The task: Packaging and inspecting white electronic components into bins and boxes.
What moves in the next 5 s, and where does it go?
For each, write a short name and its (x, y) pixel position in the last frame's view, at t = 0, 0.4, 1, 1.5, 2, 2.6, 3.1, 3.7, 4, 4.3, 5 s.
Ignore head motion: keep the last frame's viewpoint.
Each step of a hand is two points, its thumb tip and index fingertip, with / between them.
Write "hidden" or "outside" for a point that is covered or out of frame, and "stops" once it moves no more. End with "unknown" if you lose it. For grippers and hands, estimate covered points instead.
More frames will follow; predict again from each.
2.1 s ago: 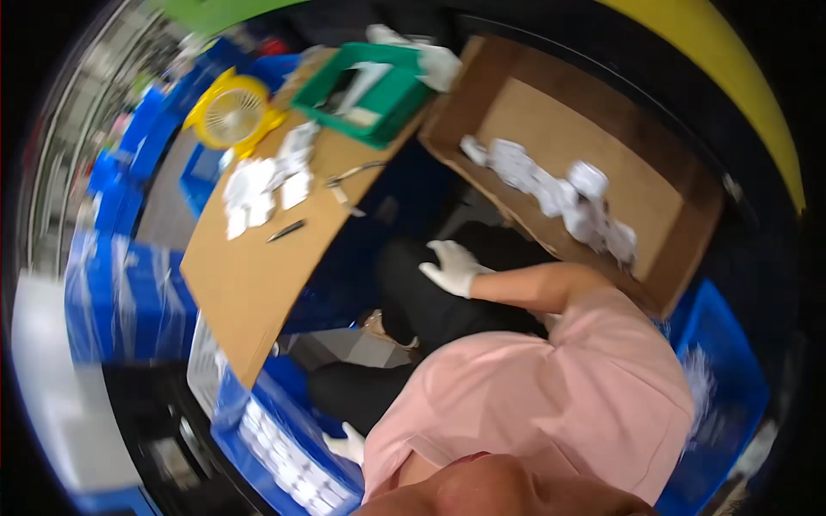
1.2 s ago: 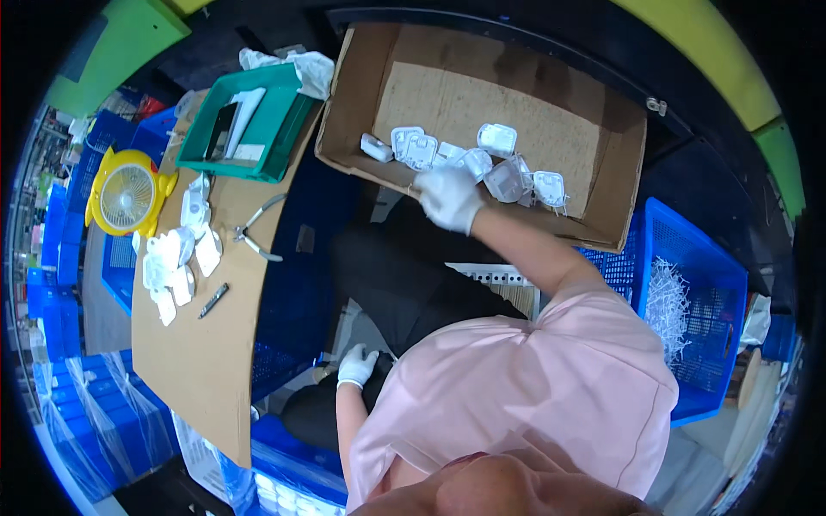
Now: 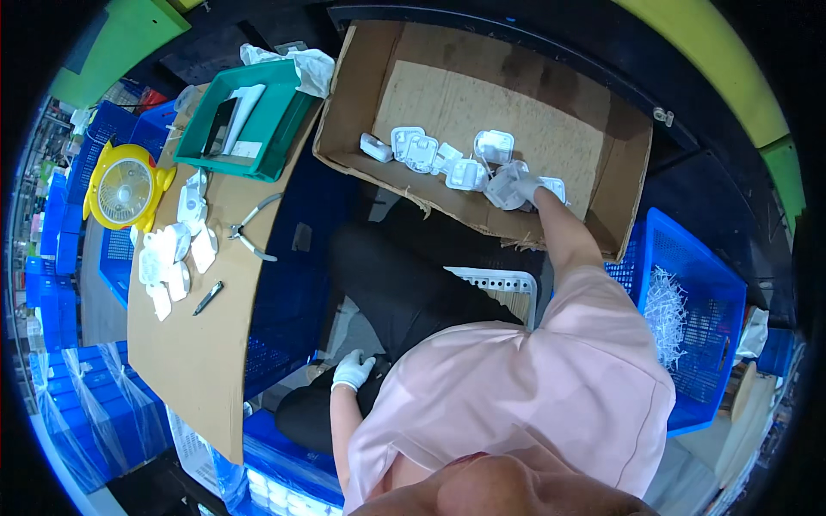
bunch of white plastic sprues: (520, 174) (530, 137) (552, 190) (575, 171) (478, 147) (473, 140) (539, 110) hidden hidden hidden hidden
left hand: (372, 361)/(360, 354) (378, 346)/(366, 340) (379, 346)/(366, 339) (381, 344)/(368, 338) (381, 348)/(367, 342) (377, 342)/(364, 336) (379, 337)/(370, 330) (377, 320)/(366, 309) (376, 327)/(365, 318) (376, 333)/(364, 328) (384, 333)/(376, 329)
right hand: (503, 186)/(506, 179) (522, 151)/(530, 150) (540, 207)/(542, 193) (571, 168)/(582, 166) (472, 165)/(472, 158) (470, 155)/(472, 142) (548, 125)/(552, 96) (674, 246)/(679, 249) (599, 126)/(600, 108) (471, 168)/(453, 155) (456, 167)/(454, 160)

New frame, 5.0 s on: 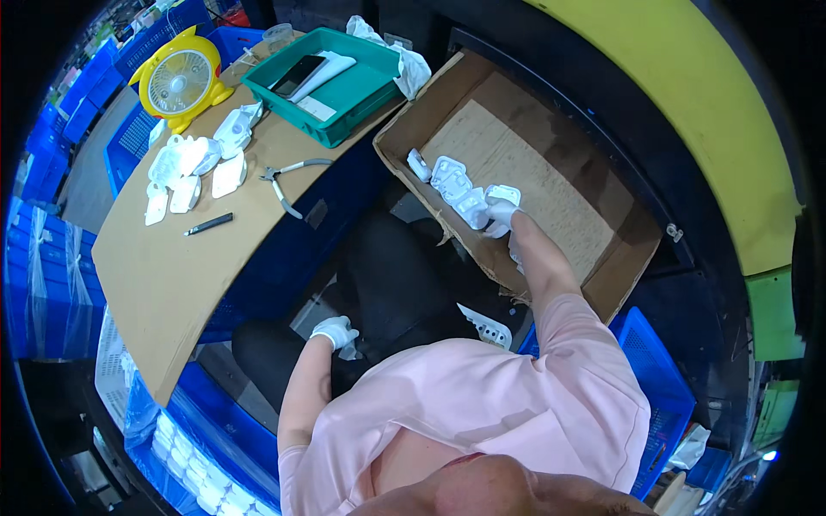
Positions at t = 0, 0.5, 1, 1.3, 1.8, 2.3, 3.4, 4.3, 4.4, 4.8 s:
white plastic sprue: (492, 217) (554, 184) hidden hidden hidden hidden hidden hidden hidden hidden
stack of white plastic housings: (472, 208) (472, 208) (472, 208) (472, 208) (472, 208) (473, 203) (347, 325) (355, 323) (354, 322) (350, 328)
small stack of white plastic housings: (450, 178) (450, 178) (450, 178) (450, 178) (450, 178) (450, 178) (450, 178) (467, 184) stops
left hand: (356, 333)/(348, 328) (359, 329)/(351, 321) (368, 326)/(361, 318) (362, 329)/(356, 318) (355, 338)/(345, 333) (363, 335)/(358, 335) (338, 319)/(345, 273) (364, 310)/(380, 287) stops
right hand: (483, 213)/(482, 207) (590, 186)/(576, 171) (680, 349)/(687, 347) (671, 277)/(683, 273) (484, 225)/(478, 213) (474, 172)/(484, 160) (355, 324)/(335, 289) (468, 178)/(472, 172) (468, 182)/(472, 177) (447, 169)/(453, 186)

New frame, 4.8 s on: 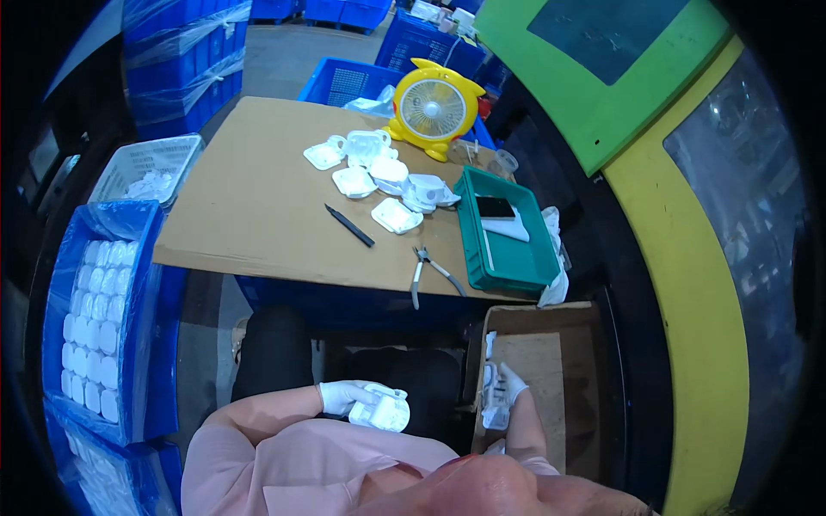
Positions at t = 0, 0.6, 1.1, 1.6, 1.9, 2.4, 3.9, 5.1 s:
stack of white plastic housings: (382, 412) (379, 411) (381, 407) (380, 412) (367, 395) (265, 460) (158, 486) hidden
small stack of white plastic housings: (496, 386) (520, 359) (494, 341) (519, 380) (516, 386) (345, 398) (194, 421) (148, 400)
left hand: (378, 401)/(397, 396) (379, 403)/(396, 397) (379, 397)/(396, 395) (381, 397)/(400, 397) (362, 368)/(389, 357) (303, 417)/(312, 398) (168, 469)/(153, 456) unknown
right hand: (497, 362)/(488, 376) (517, 356)/(527, 357) (483, 335)/(503, 334) (529, 375)/(529, 377) (538, 382)/(535, 369) (344, 381)/(334, 377) (190, 414)/(198, 423) (155, 410)/(156, 424)

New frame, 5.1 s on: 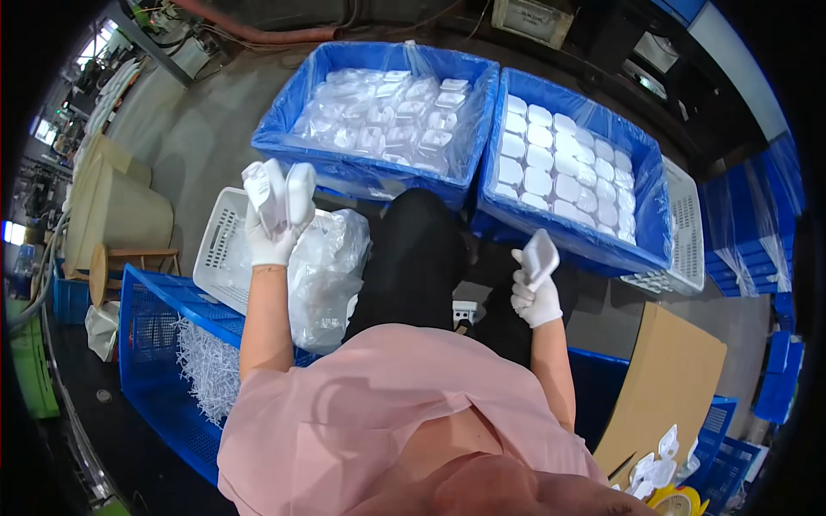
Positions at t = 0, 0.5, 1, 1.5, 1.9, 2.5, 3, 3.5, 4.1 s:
stack of white plastic housings: (279, 193) (238, 247) (478, 146) (434, 113) (410, 128) (420, 126) (419, 130) (420, 130) (413, 122)
small stack of white plastic housings: (539, 257) (467, 233) (538, 198) (455, 82) (438, 84) stops
left hand: (250, 194)/(272, 169) (215, 250)/(227, 226) (459, 128)/(483, 128) (419, 108)/(423, 105) (395, 124)/(401, 126) (406, 120)/(412, 122) (407, 124)/(413, 128) (406, 125)/(412, 128) (397, 122)/(403, 123)
right hand: (532, 264)/(515, 254) (479, 228)/(467, 230) (558, 195)/(553, 190) (465, 71)/(464, 68) (441, 73)/(442, 71) (434, 77)/(443, 71) (432, 82)/(437, 77) (434, 81)/(440, 77) (427, 90)/(430, 92)

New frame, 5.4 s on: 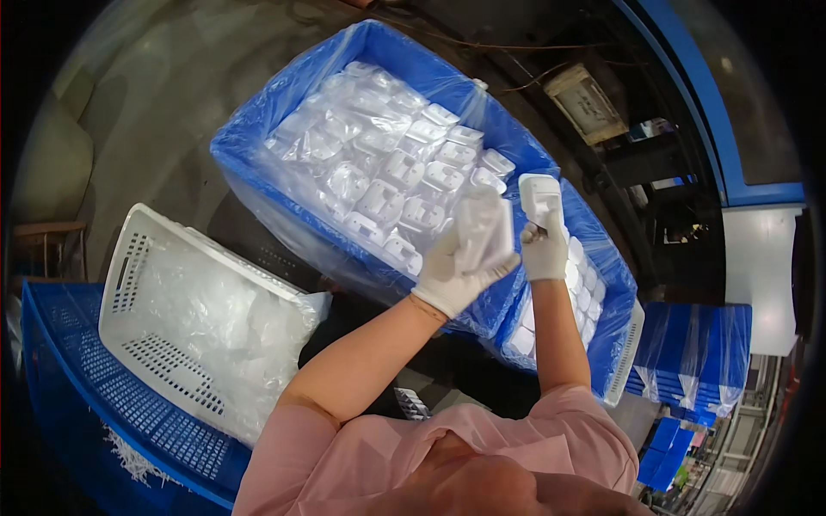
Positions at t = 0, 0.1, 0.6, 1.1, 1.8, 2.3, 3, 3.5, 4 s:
stack of white plastic housings: (483, 232) (506, 252) (500, 244) (489, 232) (520, 276) (496, 254) (467, 222) stops
left hand: (485, 240)/(488, 218) (501, 250)/(508, 230) (496, 257)/(503, 230) (495, 253)/(497, 224) (509, 258)/(509, 248) (510, 279)/(499, 270) (432, 216)/(442, 213) (439, 215)/(450, 218) (439, 213)/(443, 213)
right hand: (557, 211)/(541, 210) (506, 210)/(499, 211) (333, 214)/(338, 226) (413, 218)/(404, 223) (534, 219)/(521, 208) (498, 222)/(494, 224) (364, 183)/(373, 168) (366, 185)/(376, 174) (381, 182)/(390, 178)

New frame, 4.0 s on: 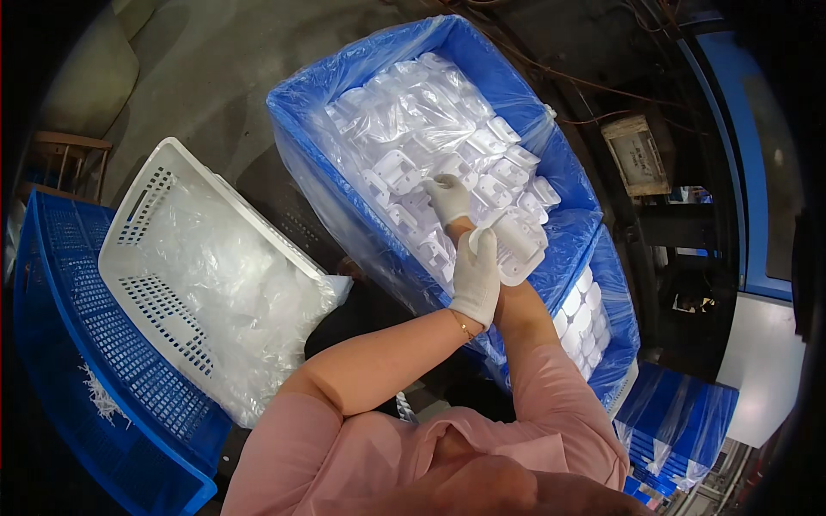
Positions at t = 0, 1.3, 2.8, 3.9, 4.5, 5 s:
stack of white plastic housings: (515, 245) (456, 142) hidden hidden hidden hidden
left hand: (488, 231)/(488, 231) (527, 269)/(516, 232) (535, 283)/(535, 259) (530, 342)/(534, 325) (455, 264)/(447, 244) (501, 335)/(492, 312)
right hand: (428, 182)/(437, 179) (456, 131)/(459, 126) (481, 365)/(501, 343) (459, 369)/(473, 349) (476, 470)/(496, 467) (472, 469)/(487, 463)

